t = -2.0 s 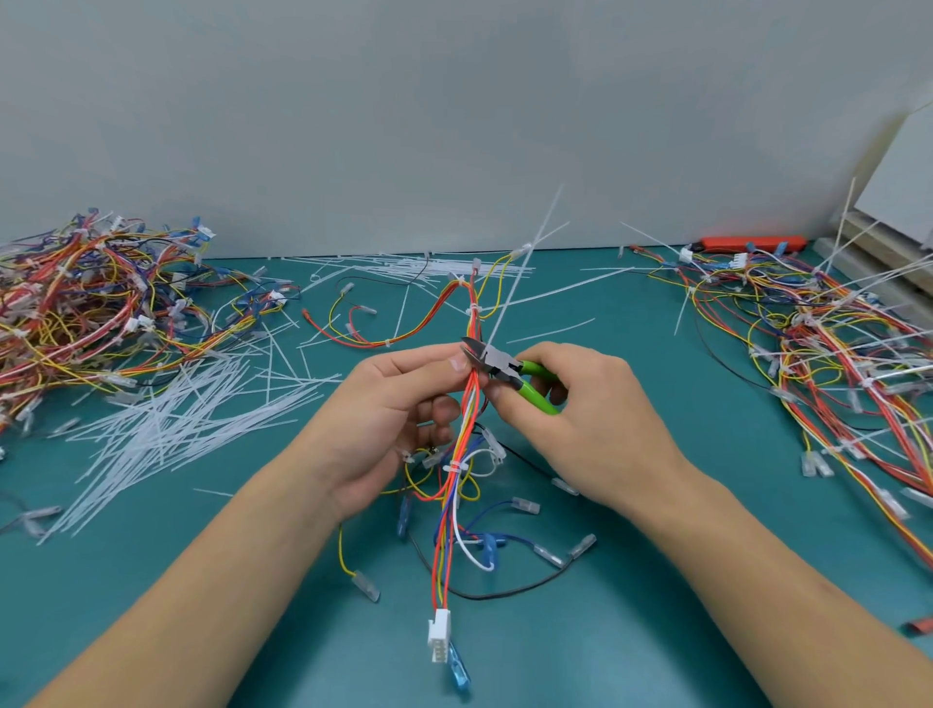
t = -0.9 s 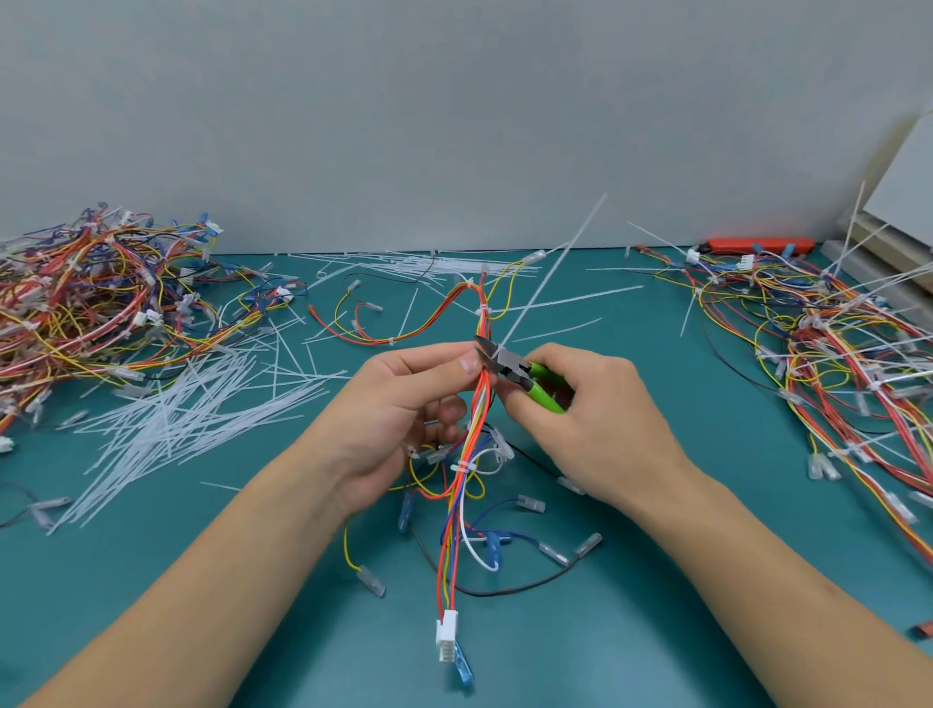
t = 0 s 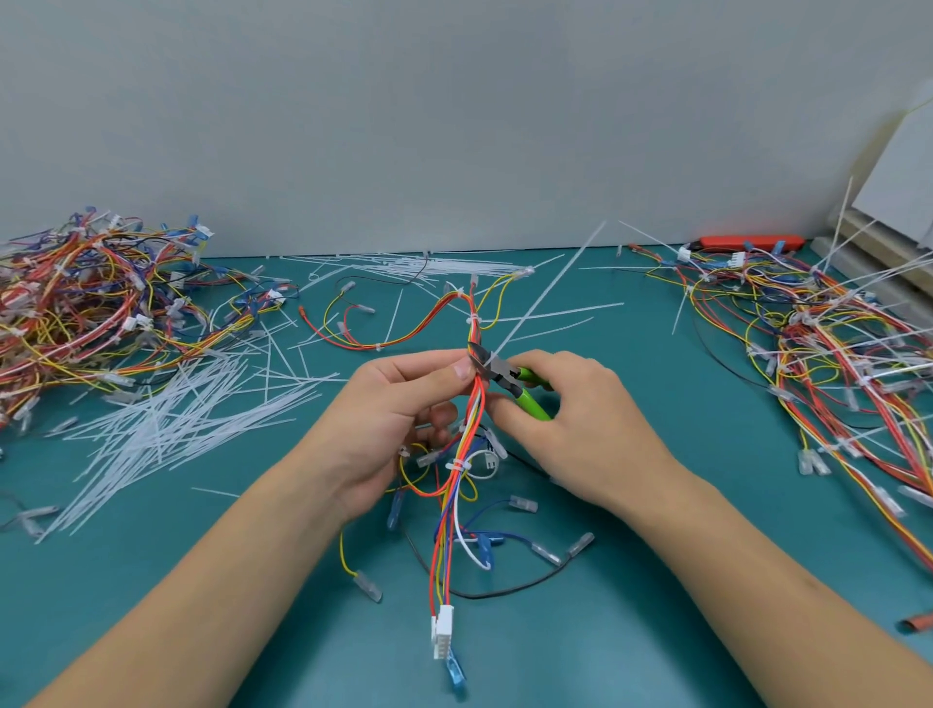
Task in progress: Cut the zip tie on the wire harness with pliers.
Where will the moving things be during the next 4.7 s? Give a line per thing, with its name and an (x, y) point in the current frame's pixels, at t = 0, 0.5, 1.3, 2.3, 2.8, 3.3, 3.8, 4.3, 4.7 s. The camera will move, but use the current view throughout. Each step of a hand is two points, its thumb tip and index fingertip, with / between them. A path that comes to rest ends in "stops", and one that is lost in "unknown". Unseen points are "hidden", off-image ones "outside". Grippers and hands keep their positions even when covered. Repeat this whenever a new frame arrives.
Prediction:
right hand: (487, 393)/(495, 386) (497, 442)/(510, 345) (521, 385)/(532, 400) (518, 385)/(537, 406) (516, 400)/(508, 374) (504, 390)/(528, 408) (512, 398)/(509, 377) (508, 386)/(533, 411) (519, 397)/(511, 361)

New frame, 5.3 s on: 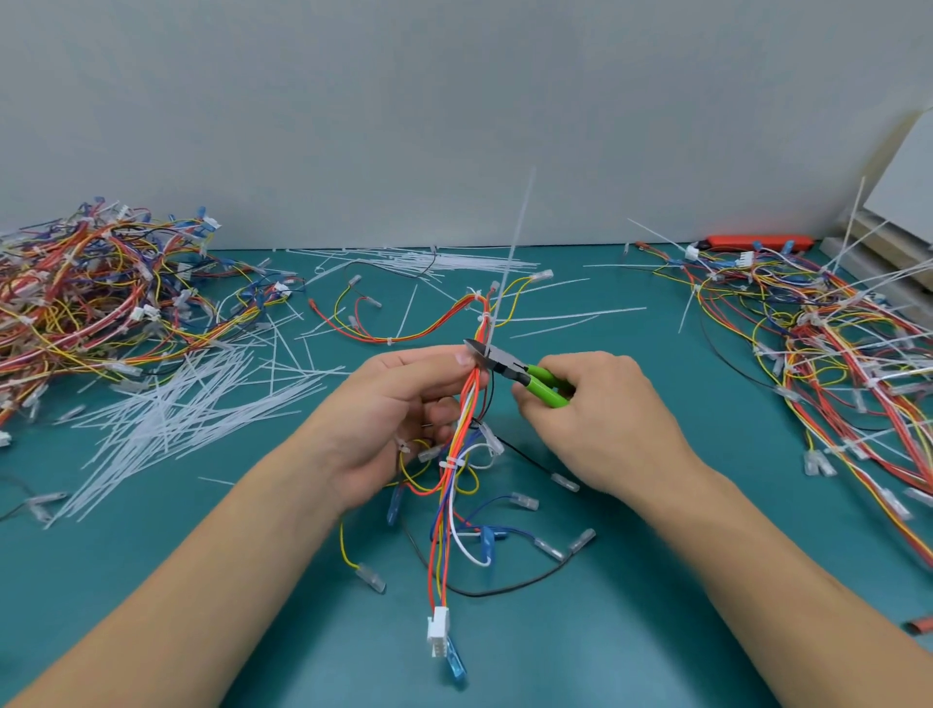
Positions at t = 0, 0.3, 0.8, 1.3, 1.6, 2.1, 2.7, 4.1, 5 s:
multicolored wire harness: (466, 404) (467, 405) (469, 405) (479, 395) (484, 391) (484, 393) (475, 402) stops
left hand: (475, 363)/(493, 372) (475, 366)/(496, 376) (476, 367)/(495, 377) (475, 361)/(491, 357) (474, 358)/(484, 341) (474, 358)/(486, 341) (477, 367)/(493, 364) (476, 363)/(491, 374) (476, 365)/(489, 365)
right hand: (521, 388)/(552, 406) (511, 399)/(514, 388) (524, 399)/(536, 408) (508, 396)/(540, 410) (503, 393)/(540, 409) (516, 387)/(547, 408) (518, 393)/(508, 370) (518, 383)/(553, 407) (505, 386)/(537, 412)

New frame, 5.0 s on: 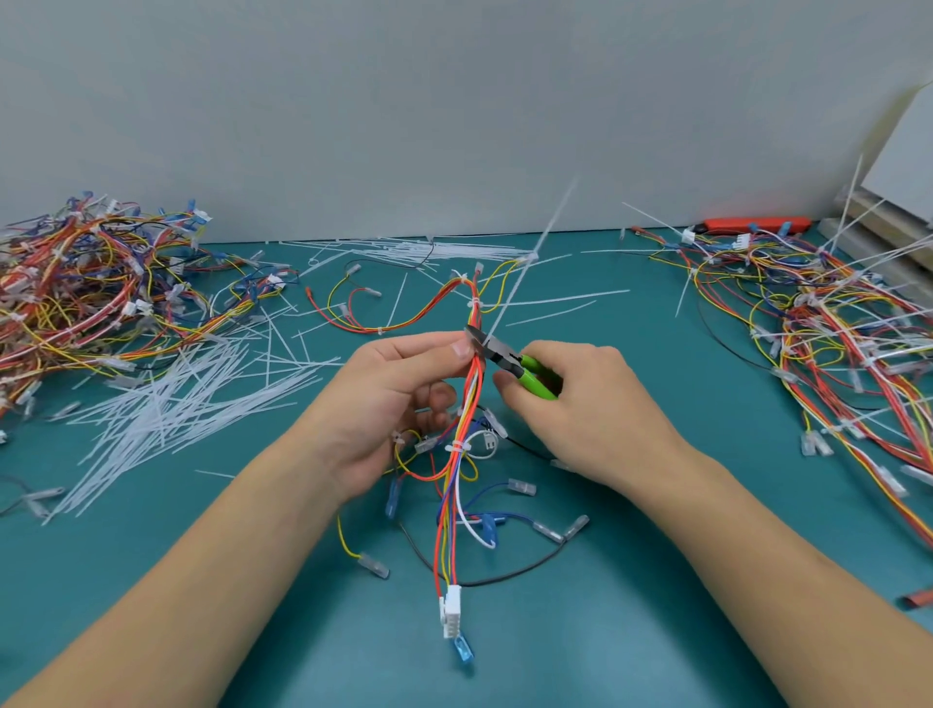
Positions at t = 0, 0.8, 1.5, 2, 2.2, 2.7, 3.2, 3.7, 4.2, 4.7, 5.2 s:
left hand: (471, 352)/(484, 352) (473, 353)/(486, 363) (473, 356)/(491, 356) (472, 357)/(492, 367) (471, 352)/(490, 364) (471, 354)/(491, 362) (472, 353)/(495, 355) (468, 355)/(499, 359) (470, 354)/(491, 354) (454, 341)/(472, 338) (474, 356)/(493, 353)
right hand: (501, 373)/(534, 399) (509, 381)/(543, 405) (505, 383)/(515, 387) (511, 381)/(508, 389) (507, 377)/(520, 390) (500, 384)/(496, 378) (499, 384)/(505, 387) (498, 388)/(510, 395) (508, 390)/(512, 395) (512, 389)/(519, 390) (506, 387)/(510, 384)

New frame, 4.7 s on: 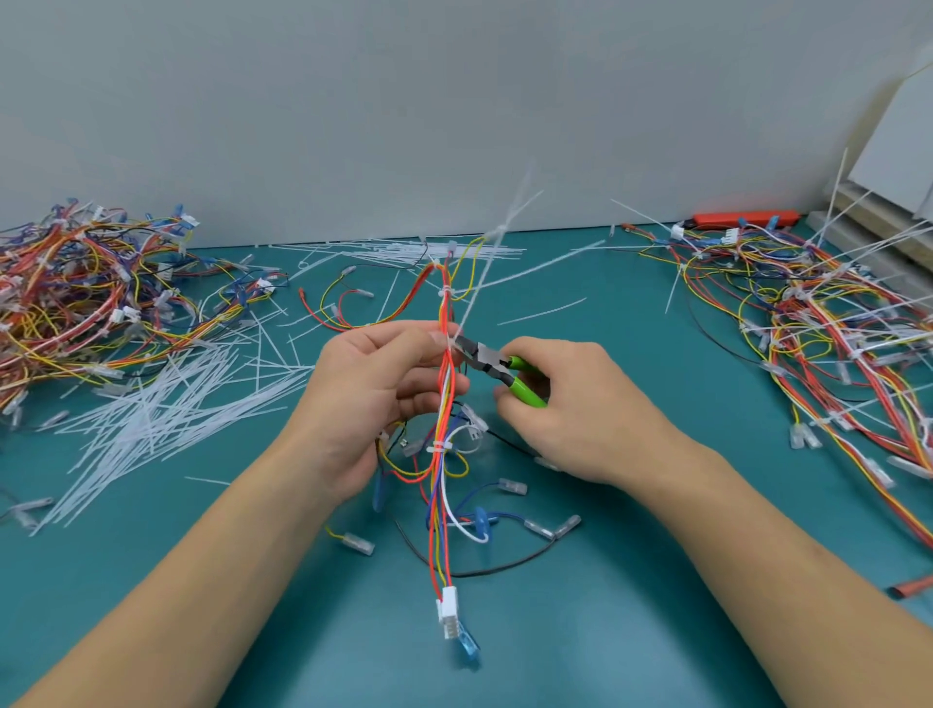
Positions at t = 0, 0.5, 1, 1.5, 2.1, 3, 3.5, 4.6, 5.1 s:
multicolored wire harness: (446, 385) (460, 398) stops
left hand: (442, 342)/(460, 338) (462, 357)/(480, 353) (460, 356)/(480, 348) (466, 361)/(489, 354) stops

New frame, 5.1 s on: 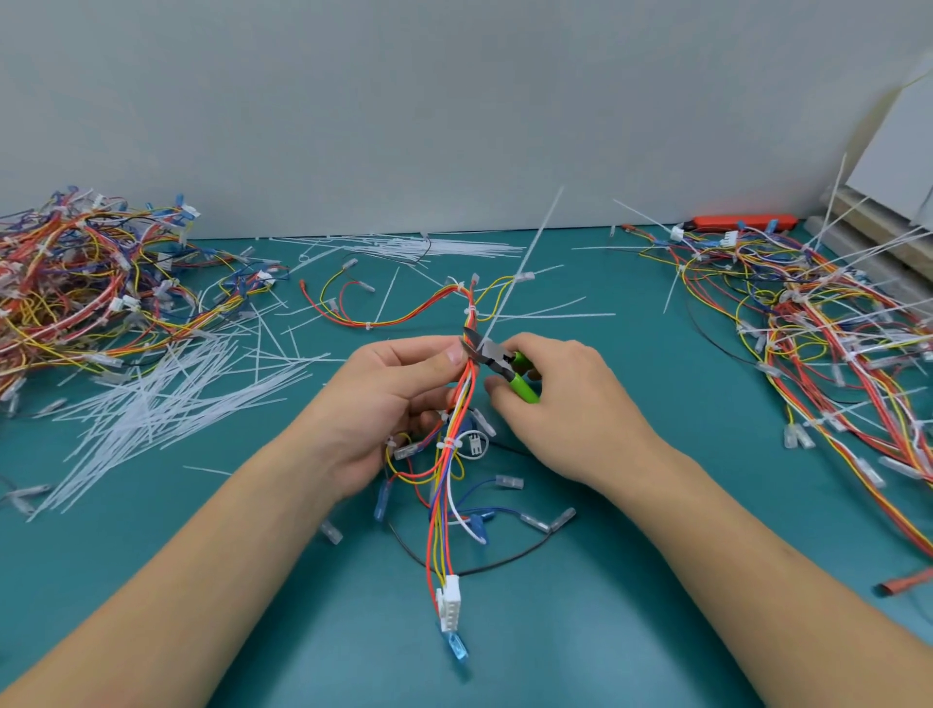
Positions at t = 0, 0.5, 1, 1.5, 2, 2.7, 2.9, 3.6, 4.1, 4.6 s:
multicolored wire harness: (462, 390) (463, 388) (461, 392) (457, 392) (454, 393) (456, 390) (456, 390) (457, 408) (423, 417) (383, 404)
green-handled cutting pliers: (515, 371) (519, 371) (517, 370) (518, 371) (517, 372) (546, 331) (552, 329) (561, 323) (528, 340) (517, 356)
left hand: (470, 354)/(488, 355) (469, 353)/(486, 355) (469, 357)/(490, 366) (471, 349)/(491, 357) (468, 352)/(486, 358) (464, 350)/(485, 349) (459, 354)/(472, 341) (491, 354)/(459, 344) (470, 352)/(463, 344) (418, 326)/(433, 328)
right hand: (489, 377)/(498, 382) (483, 368)/(521, 398) (493, 377)/(512, 390) (489, 375)/(519, 400) (490, 374)/(522, 395) (516, 330)/(551, 365) (522, 334)/(532, 355) (516, 318)/(511, 325) (479, 331)/(470, 335) (480, 386)/(499, 357)

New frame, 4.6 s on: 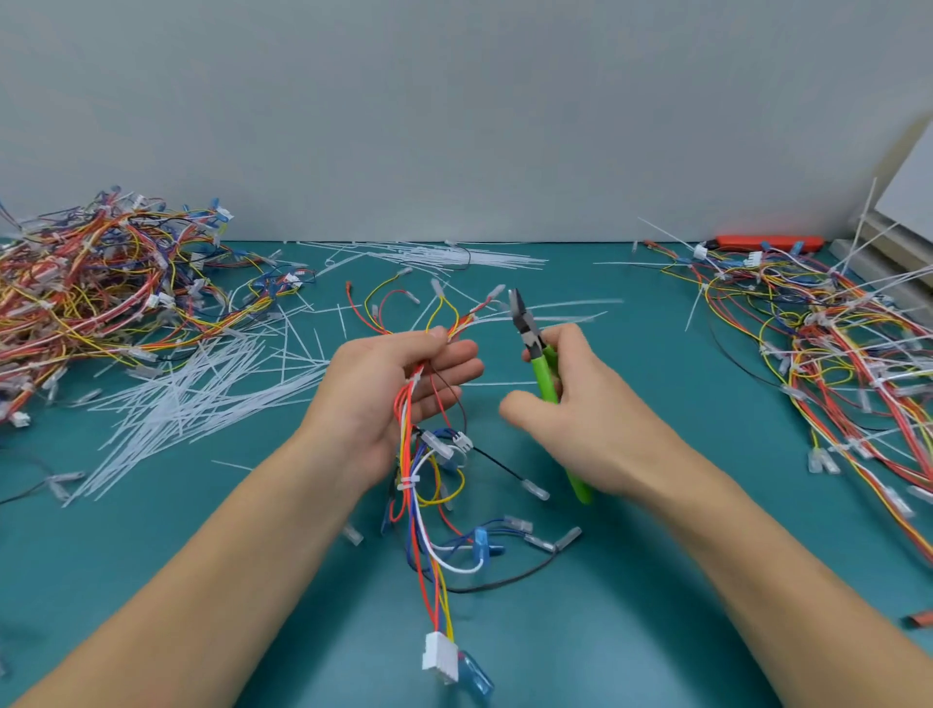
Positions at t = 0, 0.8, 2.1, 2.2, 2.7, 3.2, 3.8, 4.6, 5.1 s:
multicolored wire harness: (408, 409) (416, 405) (427, 414) stops
green-handled cutting pliers: (542, 368) (516, 354) (517, 357) stops
left hand: (445, 334)/(460, 336) (447, 332)/(467, 328) (461, 343)/(479, 342) (462, 345)/(478, 342) (464, 344)/(479, 341) (463, 345)/(478, 344) (463, 345)/(477, 342) (463, 346)/(478, 346) (464, 349)/(480, 350)
right hand: (506, 396)/(524, 368) (516, 390)/(509, 335) (500, 377)/(508, 341) (500, 377)/(505, 338) (499, 372)/(517, 371) (496, 375)/(504, 343) (499, 375)/(507, 366) (494, 377)/(503, 366) (495, 377)/(505, 356)

